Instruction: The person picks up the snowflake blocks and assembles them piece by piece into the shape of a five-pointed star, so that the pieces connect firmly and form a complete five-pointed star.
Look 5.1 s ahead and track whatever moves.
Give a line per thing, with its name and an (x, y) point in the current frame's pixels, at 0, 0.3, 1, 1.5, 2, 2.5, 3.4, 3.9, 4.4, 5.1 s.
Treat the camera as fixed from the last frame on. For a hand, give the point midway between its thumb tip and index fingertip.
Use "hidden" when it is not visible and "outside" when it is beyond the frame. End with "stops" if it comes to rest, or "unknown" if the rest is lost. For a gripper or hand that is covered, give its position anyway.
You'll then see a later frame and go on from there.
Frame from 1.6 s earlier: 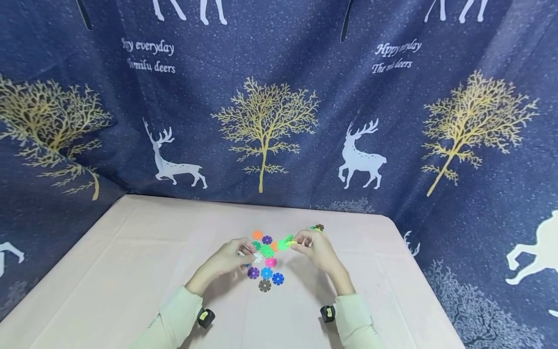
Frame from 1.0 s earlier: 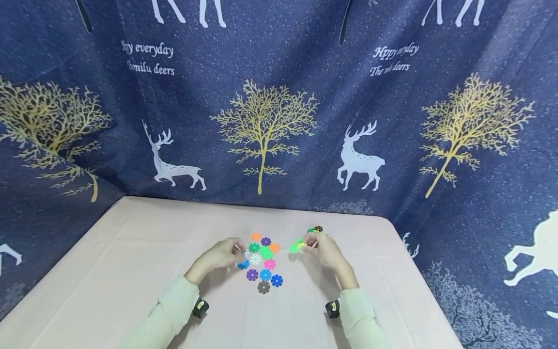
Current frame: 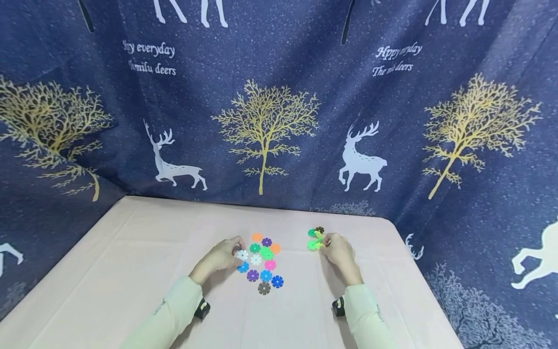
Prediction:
white snowflake block: (242, 254) (241, 256) (239, 258) (240, 259) (241, 260) (246, 262) (252, 264) (255, 263) stops
dark blue snowflake block: (277, 281) (277, 281) (277, 281) (277, 281) (277, 281) (276, 281) (274, 271) (269, 262) (266, 261) (265, 255)
left hand: (241, 260) (239, 261) (240, 262) (241, 263) (241, 265) (245, 268) (251, 268) (254, 266) (254, 265) (254, 258)
right hand: (323, 249) (321, 250) (312, 248) (300, 252) (285, 270) (276, 284) (274, 278) (270, 267) (268, 264) (266, 258)

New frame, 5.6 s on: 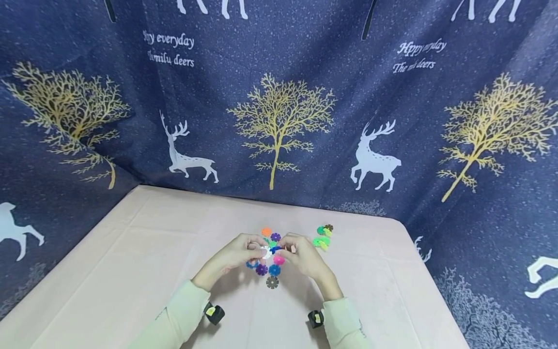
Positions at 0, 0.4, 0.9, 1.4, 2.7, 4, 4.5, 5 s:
dark blue snowflake block: (275, 250) (275, 252) (274, 251) (268, 247) (261, 247) (266, 245) stops

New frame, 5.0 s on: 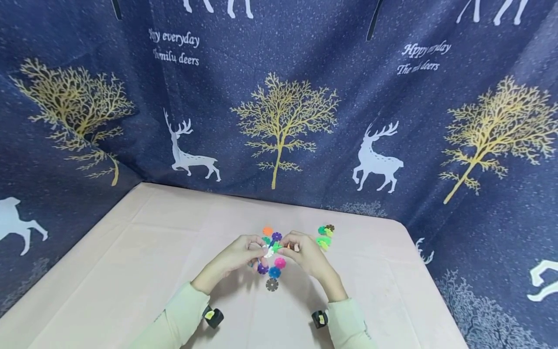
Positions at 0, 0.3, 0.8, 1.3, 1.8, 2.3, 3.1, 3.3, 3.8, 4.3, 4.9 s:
white snowflake block: (269, 251) (269, 250) (272, 249) (275, 248) (288, 240) (310, 234) (337, 242) (334, 246) stops
dark blue snowflake block: (269, 245) hidden hidden hidden (296, 234) (319, 231) (344, 241) (342, 243) hidden hidden (341, 248)
light green snowflake block: (276, 248) (276, 247) (278, 245) (281, 244) (297, 240) (319, 237) (344, 246) (341, 249) hidden hidden (340, 254)
teal green snowflake block: (266, 239) (266, 239) (266, 239) (266, 239) (266, 239) (266, 239) (266, 240) (266, 240) (265, 243) (263, 247) (261, 254)
left hand: (266, 252) (267, 249) (270, 249) (272, 246) (268, 243) (259, 236) (264, 242) (263, 244) (261, 246) (259, 247) (258, 252)
right hand: (276, 252) (276, 251) (277, 250) (282, 248) (298, 243) (320, 239) (346, 247) (345, 250) (338, 246) (323, 242) (297, 242)

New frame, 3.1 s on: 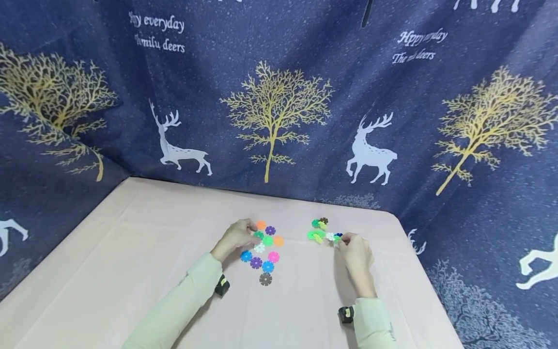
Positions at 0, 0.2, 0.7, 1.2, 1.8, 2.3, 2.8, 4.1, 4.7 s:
teal green snowflake block: (259, 236) (259, 236) (258, 238) (255, 243) (253, 250) (255, 255) (256, 254) (261, 252) (263, 251)
left hand: (257, 238) (257, 240) (254, 241) (252, 243) (251, 248) (252, 255) (253, 254) (257, 252) (259, 250)
right hand: (340, 241) (339, 244) (332, 241) (317, 237) (291, 237) (277, 239) (279, 245) (274, 249) (274, 251)

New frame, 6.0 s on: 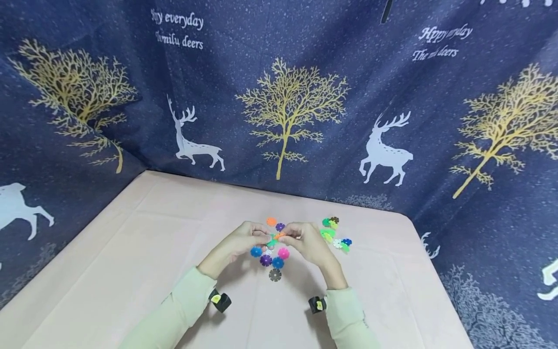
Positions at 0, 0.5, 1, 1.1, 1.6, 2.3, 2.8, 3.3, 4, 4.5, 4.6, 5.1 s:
teal green snowflake block: (272, 242) (272, 247) (269, 248) (269, 247) (268, 247) (270, 244) (274, 243) (274, 245) (277, 243) (280, 241) (280, 241) (286, 241)
orange snowflake block: (280, 237) (279, 239) (275, 238) (274, 237) (273, 237) (273, 235) (278, 235) (280, 234) (285, 235) (285, 232) (285, 232) (293, 234)
pink snowflake block: (283, 253) (283, 253) (283, 253) (282, 253) (285, 253) (287, 247) (285, 240) (284, 237) (288, 240) (288, 237) (288, 237) (297, 238)
right hand: (277, 241) (277, 245) (280, 250) (280, 252) (283, 257) (288, 250) (284, 244) (283, 243) (286, 245) (287, 243) (285, 242) (294, 243)

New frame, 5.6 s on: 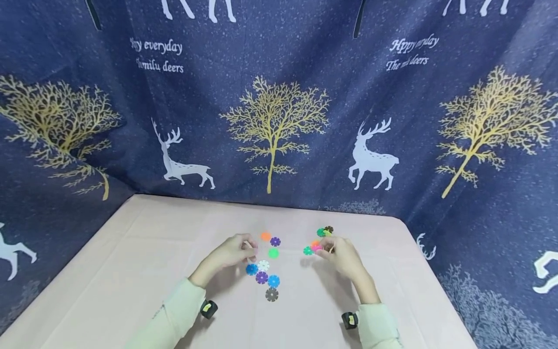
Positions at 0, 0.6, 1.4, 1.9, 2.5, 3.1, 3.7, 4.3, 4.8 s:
teal green snowflake block: (308, 250) (320, 261) hidden hidden (320, 263) (320, 263) hidden hidden hidden
orange snowflake block: (316, 245) (327, 255) (327, 256) (327, 257) (327, 257) (327, 257) (327, 257) hidden hidden
pink snowflake block: (317, 249) (328, 258) hidden hidden (330, 264) (330, 264) (330, 264) hidden hidden
orange snowflake block: (266, 237) (266, 237) (264, 235) (263, 242) (262, 253) (263, 256) (270, 258) stops
left hand: (255, 251) (255, 244) (264, 240) (261, 246) (260, 255) (261, 258) (267, 261) (270, 259) (274, 256)
right hand: (316, 253) (332, 264) (306, 255) (283, 250) (271, 254) (272, 258) (283, 257) stops

